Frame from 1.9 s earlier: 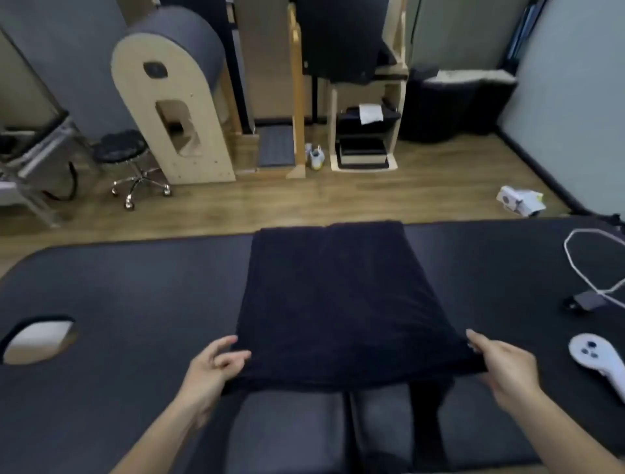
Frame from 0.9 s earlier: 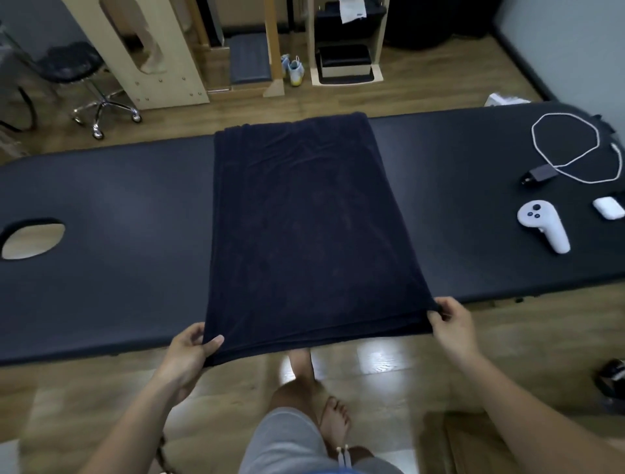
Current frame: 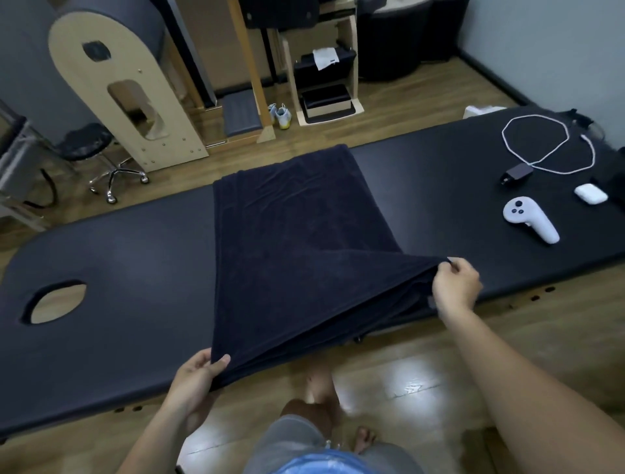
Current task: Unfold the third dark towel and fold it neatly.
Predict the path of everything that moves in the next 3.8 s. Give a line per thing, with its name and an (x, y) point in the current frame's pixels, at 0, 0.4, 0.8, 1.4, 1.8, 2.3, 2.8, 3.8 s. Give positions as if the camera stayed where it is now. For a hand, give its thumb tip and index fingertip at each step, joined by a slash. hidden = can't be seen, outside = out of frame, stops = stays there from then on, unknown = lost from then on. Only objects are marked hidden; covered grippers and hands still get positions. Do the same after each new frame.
dark navy towel: (303, 254) (312, 259) (313, 256) (308, 251) (306, 268) (308, 279) (305, 284) (310, 289)
left hand: (228, 358)/(234, 353) (226, 362)/(231, 356) (224, 359)/(229, 353) (223, 358)/(229, 351) (220, 385)/(226, 381) (222, 442)/(232, 419) (213, 456)/(215, 401) outside/(247, 471)
right hand: (447, 266)/(437, 267) (454, 340)/(445, 338) (424, 328)/(434, 320) (435, 288)/(435, 292) (441, 343)/(437, 339) (457, 397)/(453, 388) (478, 388)/(456, 384) (457, 425)/(452, 425)

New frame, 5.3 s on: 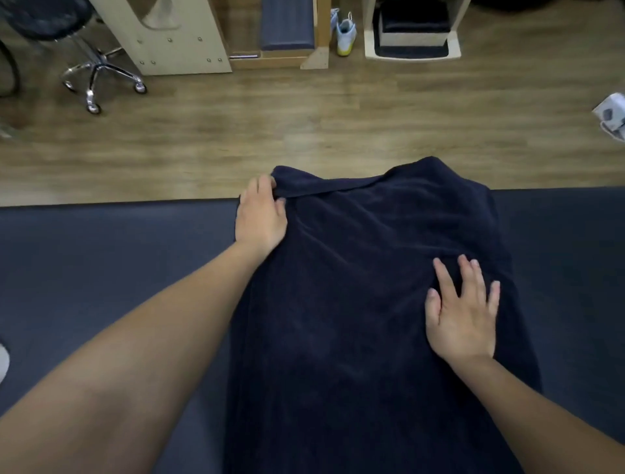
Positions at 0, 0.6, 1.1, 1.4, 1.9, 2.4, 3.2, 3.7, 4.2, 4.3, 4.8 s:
dark navy towel: (376, 342) (376, 332) (367, 338) (371, 338) (381, 344) (383, 339) (389, 392) (393, 402) (398, 427) (395, 439) outside
left hand: (278, 196)/(271, 187) (251, 152)/(250, 150) (229, 174)/(232, 179) (234, 192)/(237, 211) (236, 177)/(226, 183) (310, 254)/(289, 223) (333, 357)/(313, 317) outside/(259, 471) outside outside outside
right hand: (435, 290)/(441, 263) (436, 292)/(442, 264) (448, 263)/(452, 239) (466, 178)/(474, 193) (481, 156)/(491, 158) (423, 232)/(433, 203) (453, 353)/(454, 313) (504, 458)/(505, 409) outside outside outside

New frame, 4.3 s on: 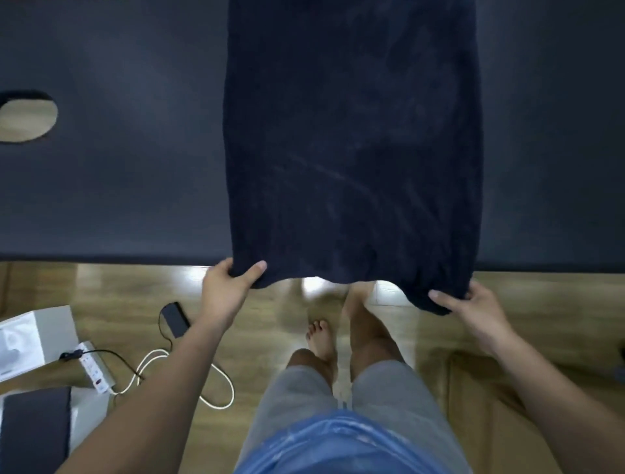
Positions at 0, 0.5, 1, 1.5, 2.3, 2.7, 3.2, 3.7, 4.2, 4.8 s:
dark navy towel: (353, 151) (353, 215) (348, 234) (341, 204) (354, 131) (355, 127) (352, 147) (349, 207) (354, 137) (354, 146)
left hand: (263, 262)/(256, 263) (274, 373)/(271, 349) (234, 393)/(230, 365) (165, 247)/(200, 260) (241, 153)/(243, 166) (231, 228)/(231, 231) (227, 264)/(209, 265) (180, 254)/(198, 257) (241, 136)/(235, 144) (232, 187)/(236, 199)
right hand: (430, 294)/(442, 280) (447, 362)/(442, 353) (480, 433)/(485, 403) (585, 267)/(555, 283) (473, 153)/(471, 167) (480, 226)/(482, 238) (475, 267)/(487, 264) (572, 270)/(543, 277) (460, 149)/(476, 141) (465, 207)/(473, 195)

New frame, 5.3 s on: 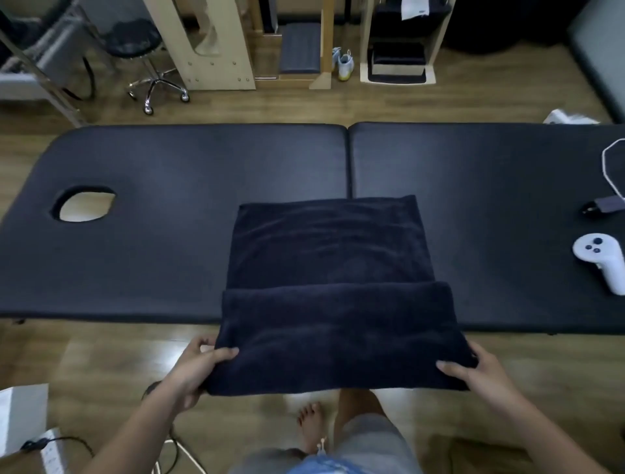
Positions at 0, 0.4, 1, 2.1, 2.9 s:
dark navy towel: (334, 298) (335, 252) (332, 229) (328, 238) (587, 473)
left hand: (238, 355)/(223, 350) (191, 208)/(196, 218) (349, 256)/(342, 223) (263, 228)/(251, 242) (516, 369)/(514, 345)
right hand: (434, 367)/(445, 346) (458, 210)/(455, 225) (346, 219)/(342, 205) (406, 241)/(419, 249) outside

